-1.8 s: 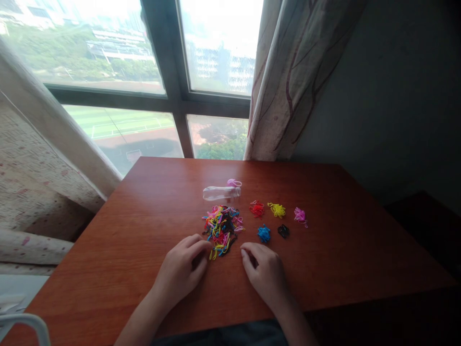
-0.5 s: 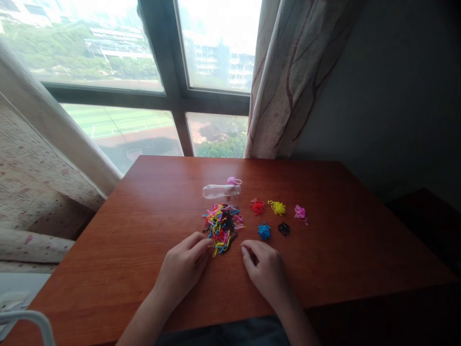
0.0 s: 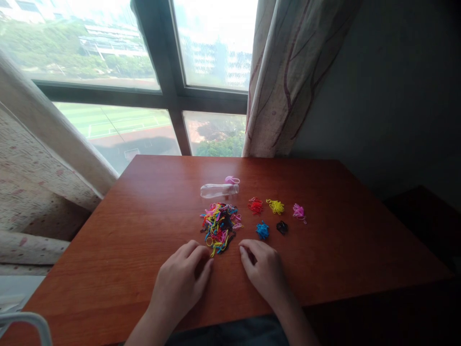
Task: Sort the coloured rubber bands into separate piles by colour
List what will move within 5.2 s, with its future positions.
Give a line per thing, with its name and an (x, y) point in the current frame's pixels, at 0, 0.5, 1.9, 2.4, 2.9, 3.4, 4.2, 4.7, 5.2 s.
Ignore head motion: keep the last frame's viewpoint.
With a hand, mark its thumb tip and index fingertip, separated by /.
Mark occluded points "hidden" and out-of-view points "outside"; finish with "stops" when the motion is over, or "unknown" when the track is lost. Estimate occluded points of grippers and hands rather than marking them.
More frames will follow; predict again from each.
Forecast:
black rubber band: hidden hidden hidden (231, 237) (230, 244) (255, 244) (285, 232) hidden hidden
left hand: (210, 260)/(209, 258) (210, 254)/(212, 255) (215, 235)/(218, 237) (208, 249)/(214, 249) stops
right hand: (246, 249)/(239, 250) (245, 248)/(238, 250) (245, 249)/(237, 249) (238, 242)/(233, 240) (238, 244)/(235, 249) (261, 245)/(259, 249) (288, 234)/(289, 236) (263, 244)/(260, 248) (240, 251)/(237, 255)

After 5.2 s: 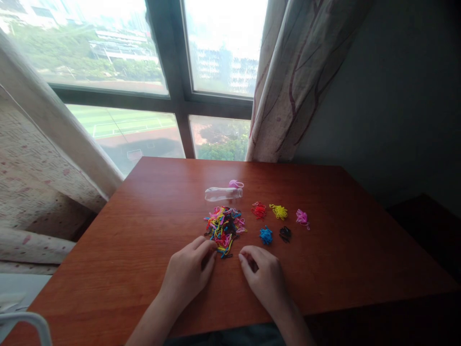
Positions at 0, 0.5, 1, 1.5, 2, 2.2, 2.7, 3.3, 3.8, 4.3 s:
blue rubber band: hidden hidden hidden hidden hidden hidden (223, 250) (266, 231) (266, 231) hidden
left hand: (212, 253)/(216, 253) (212, 254)/(215, 255) (211, 252)/(214, 250) (210, 253)/(212, 254) (213, 255)/(215, 255) (213, 253)/(215, 255) (220, 252)/(223, 255) (264, 231)/(262, 234) (261, 234)/(262, 236) (226, 242)/(233, 243)

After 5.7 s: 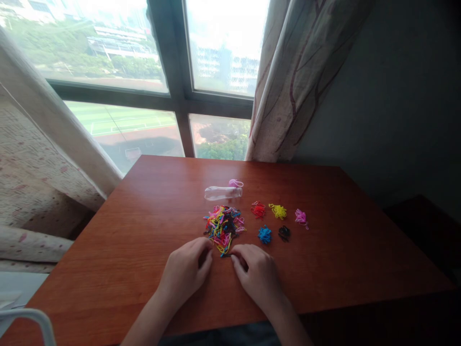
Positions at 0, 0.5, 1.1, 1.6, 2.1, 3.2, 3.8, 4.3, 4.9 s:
black rubber band: (228, 255) (229, 258) (285, 235) hidden hidden hidden hidden hidden hidden
yellow rubber band: hidden hidden hidden hidden (217, 245) (236, 237) (282, 209) hidden hidden
left hand: (208, 253)/(210, 255) (208, 251)/(212, 253) (209, 253)/(214, 254) (209, 252)/(214, 254) (210, 252)/(215, 252) (235, 235)/(238, 238) (277, 206)/(281, 209) (259, 209)/(263, 210) (215, 248)/(220, 249)
right hand: (237, 256)/(232, 257) (238, 262)/(235, 269) (289, 238)/(288, 241) (281, 246)/(278, 248) (248, 258)/(245, 263) (245, 256)/(240, 261) (245, 255)/(240, 257) (246, 255)/(239, 257) (242, 245)/(239, 236)

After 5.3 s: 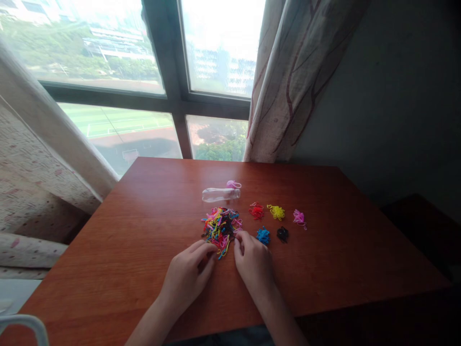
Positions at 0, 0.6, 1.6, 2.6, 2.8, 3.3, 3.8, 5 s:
black rubber band: (234, 237) (235, 242) (234, 257) (238, 257) (274, 242) (285, 236) hidden hidden
left hand: (213, 254)/(219, 254) (213, 254)/(219, 254) (214, 255)/(219, 255) (214, 253)/(216, 253) (213, 253)/(218, 248) (208, 249)/(214, 246) (208, 250)/(214, 248) (210, 244)/(213, 244)
right hand: (240, 241)/(235, 239) (241, 244)/(236, 246) (240, 258)/(237, 265) (242, 256)/(242, 266) (276, 243)/(273, 246) (289, 239)/(289, 241) (260, 248)/(256, 251) (247, 256)/(241, 260)

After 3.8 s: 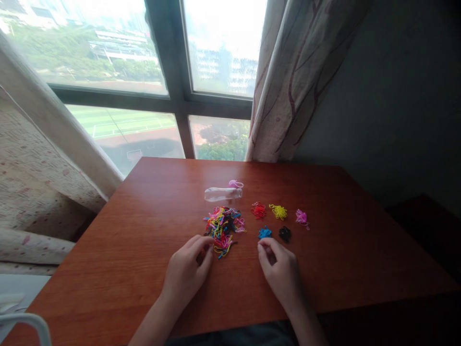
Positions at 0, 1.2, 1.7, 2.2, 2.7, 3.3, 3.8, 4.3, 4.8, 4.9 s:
red rubber band: hidden hidden (217, 238) (227, 233) (262, 207) hidden hidden hidden hidden hidden
left hand: (210, 249)/(216, 247) (212, 243)/(215, 243) (214, 244)/(218, 246) (225, 234)/(227, 236) (258, 205)/(261, 208) (215, 226)/(217, 227) (208, 242)/(209, 243) (211, 244)/(212, 245) stops
right hand: (262, 247)/(258, 250) (249, 255)/(243, 259) (249, 255)/(243, 260) (248, 255)/(244, 260) (249, 256)/(243, 260) (248, 256)/(243, 260) (247, 253)/(242, 258) (236, 245)/(232, 244) (236, 246)/(231, 249) (237, 246)/(232, 249)

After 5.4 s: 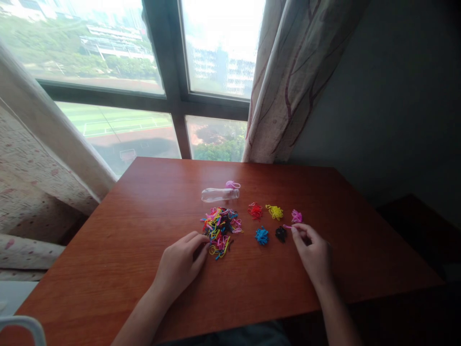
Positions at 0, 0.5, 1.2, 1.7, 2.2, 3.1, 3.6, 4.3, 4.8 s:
pink rubber band: (287, 227) (302, 220) hidden hidden hidden hidden hidden hidden hidden
yellow rubber band: (212, 251) (212, 251) (212, 251) (213, 252) (213, 252) (279, 209) hidden hidden hidden
left hand: (208, 246)/(209, 247) (208, 246)/(209, 247) (207, 250)/(211, 249) (208, 256)/(213, 256) (206, 256)/(213, 256) (277, 210)/(279, 212) (239, 221)/(244, 223) (208, 246)/(214, 246) (207, 246)/(211, 248)
right hand: (293, 229)/(292, 229) (306, 217)/(304, 217) (246, 250)/(239, 251) (244, 255)/(237, 256) (243, 255)/(236, 256) (244, 255)/(240, 260) (243, 254)/(235, 256) (234, 252)/(231, 253) (238, 250)/(233, 254)

